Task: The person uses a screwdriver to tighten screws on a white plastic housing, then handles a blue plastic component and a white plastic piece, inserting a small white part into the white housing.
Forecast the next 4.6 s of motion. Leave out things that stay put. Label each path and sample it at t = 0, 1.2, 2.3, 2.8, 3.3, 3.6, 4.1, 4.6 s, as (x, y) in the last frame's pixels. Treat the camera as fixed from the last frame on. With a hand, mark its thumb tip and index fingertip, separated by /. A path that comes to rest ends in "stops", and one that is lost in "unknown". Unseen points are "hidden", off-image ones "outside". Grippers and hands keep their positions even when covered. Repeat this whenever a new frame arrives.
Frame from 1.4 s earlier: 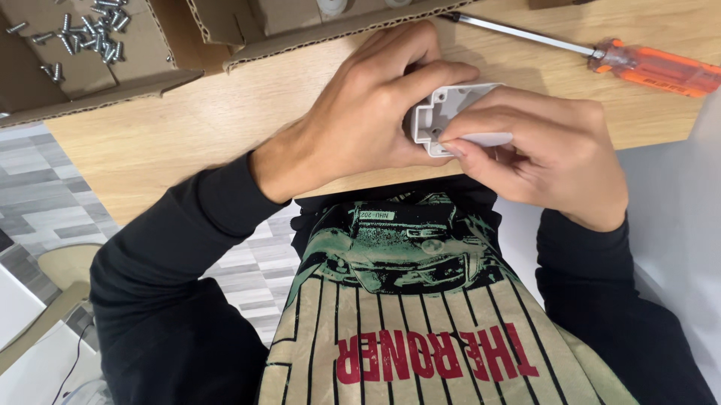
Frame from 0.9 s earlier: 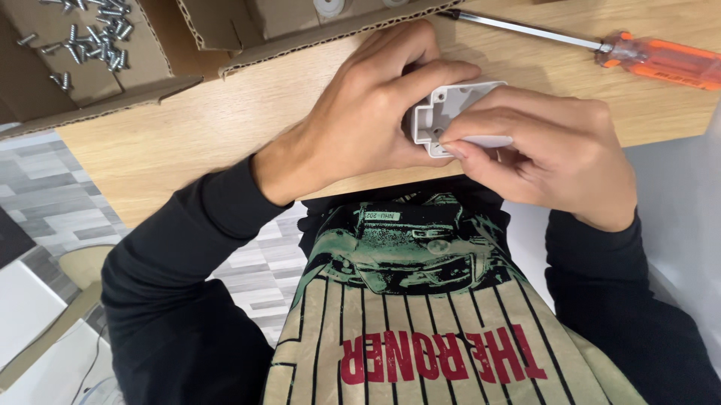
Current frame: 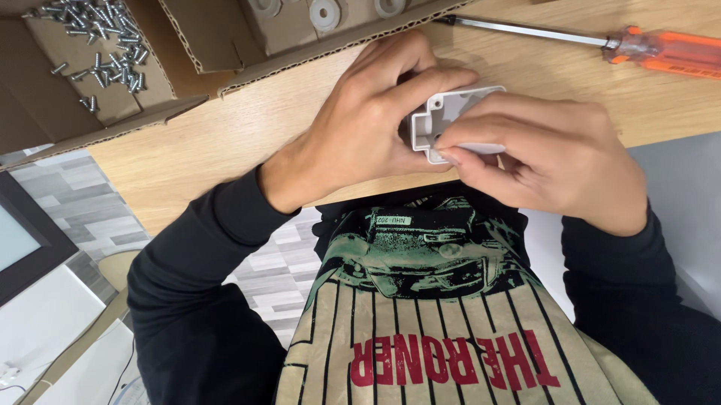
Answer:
thin flat white pointed piece: (480, 147) (481, 148) (483, 153) (482, 145) (483, 149) (483, 150) (483, 148) (528, 129)
right hand: (450, 139)/(451, 141) (452, 142)/(450, 142) (454, 152)/(446, 154) (455, 142)/(450, 144) (458, 147)/(453, 144) (458, 149)/(453, 146) (450, 146)/(452, 145) (476, 138)/(474, 130)

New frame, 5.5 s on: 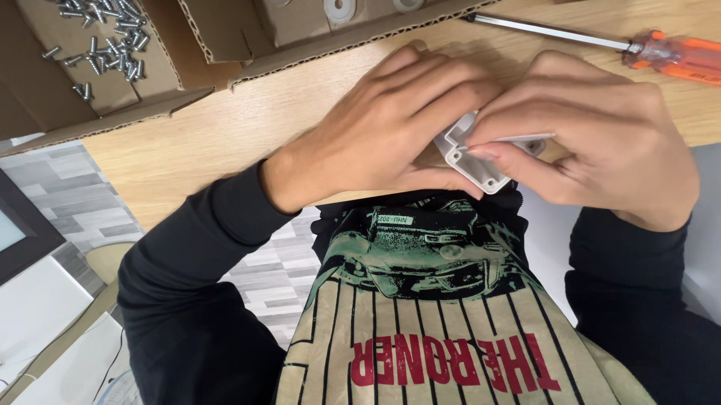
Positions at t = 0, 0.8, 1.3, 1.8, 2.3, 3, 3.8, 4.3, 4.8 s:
white plastic housing: (475, 155) (471, 162) (463, 161) stops
left hand: (486, 205)/(488, 101) (466, 209)/(484, 103) (452, 192)/(475, 117) (451, 186)/(478, 115) (452, 185)/(479, 113) (453, 189)/(479, 115) (444, 200)/(482, 106) (448, 190)/(483, 111) (450, 191)/(488, 105)
right hand: (475, 142)/(476, 134) (470, 138)/(476, 133) (463, 130)/(467, 132) (461, 130)/(464, 132) (464, 130)/(465, 134) (463, 132)/(466, 135) (465, 125)/(465, 127) (467, 128)/(466, 129) (459, 135)/(464, 136)

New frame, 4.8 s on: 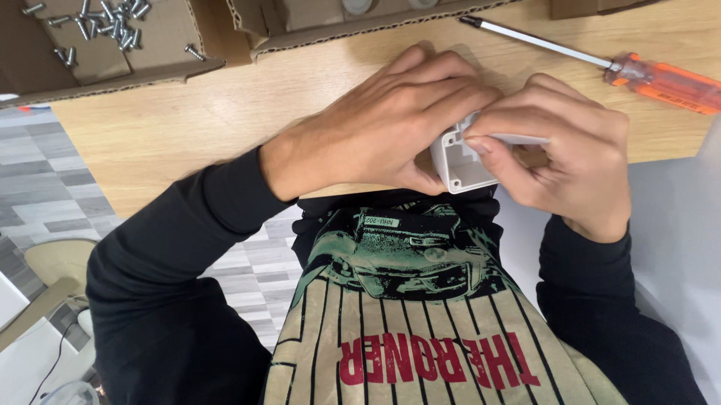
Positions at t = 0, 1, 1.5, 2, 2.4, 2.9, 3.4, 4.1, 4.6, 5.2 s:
white plastic housing: (465, 155) (475, 151) (478, 154) (482, 159) (478, 164) stops
thin flat white pointed piece: (517, 138) (583, 137) (613, 128) (573, 160) (540, 162) (535, 158) (535, 161) (537, 158) (534, 160) (530, 163)
left hand: (448, 187)/(494, 103) (445, 202)/(496, 101) (459, 213)/(492, 97) (461, 206)/(501, 99) (457, 205)/(494, 103) (458, 203)/(491, 106) (456, 199)/(490, 108) (452, 201)/(489, 108) (451, 202)/(490, 107) (455, 195)/(489, 108)
right hand: (468, 129)/(471, 131) (518, 140)/(519, 136) (567, 120)/(565, 115) (516, 150)/(523, 146) (504, 146)/(503, 142) (497, 136)/(495, 153) (496, 138)/(494, 150) (495, 137)/(492, 144) (493, 137)/(491, 147) (491, 144)/(489, 147)

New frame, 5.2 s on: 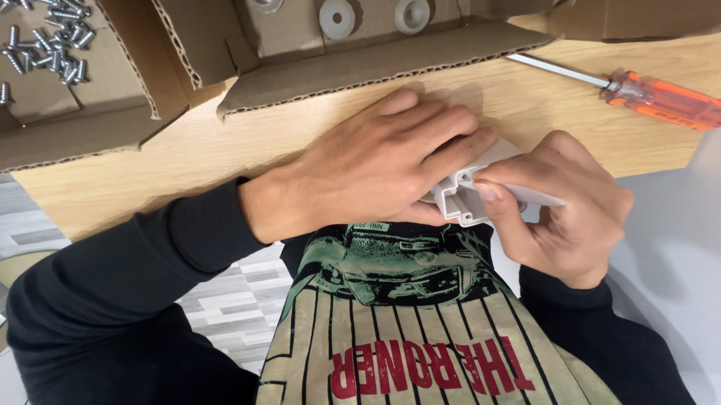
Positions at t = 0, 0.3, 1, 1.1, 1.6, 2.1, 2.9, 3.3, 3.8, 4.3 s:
white plastic housing: (471, 188) (471, 189) (472, 187) (472, 186) (471, 186) (470, 186) (478, 164) (476, 160) (468, 160) (466, 163)
thin flat white pointed piece: (528, 195) (530, 195) (541, 199) (540, 200) (542, 195) (543, 194) (628, 182) (591, 173) (556, 160) (547, 160)
left hand: (448, 214)/(487, 134) (452, 215)/(484, 137) (444, 220)/(483, 134) (449, 218)/(480, 135) (446, 217)/(483, 133) (447, 217)/(483, 134) (450, 199)/(500, 117) (443, 185)/(497, 114) (460, 191)/(489, 111) (466, 194)/(488, 116)
right hand: (490, 174)/(487, 175) (492, 173)/(488, 175) (501, 174)/(501, 173) (502, 174)/(501, 175) (501, 169)/(500, 175) (502, 172)/(498, 172) (593, 164)/(584, 158) (547, 156)/(541, 145) (517, 136)/(512, 130) (510, 132)/(503, 134)

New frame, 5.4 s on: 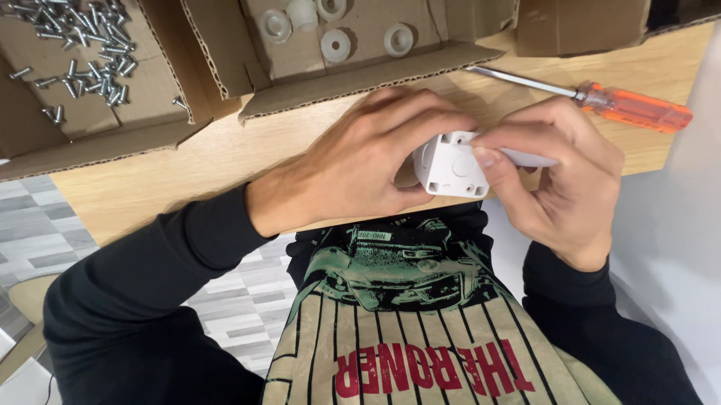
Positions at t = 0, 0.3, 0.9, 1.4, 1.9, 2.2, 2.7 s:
thin flat white pointed piece: (522, 158) (539, 184) hidden hidden hidden hidden hidden
right hand: (485, 143)/(483, 136) (501, 179)/(495, 173) (497, 186)/(487, 181) (495, 179)/(486, 174) (498, 177)/(490, 172) (498, 181)/(493, 179) (493, 189)/(483, 182)

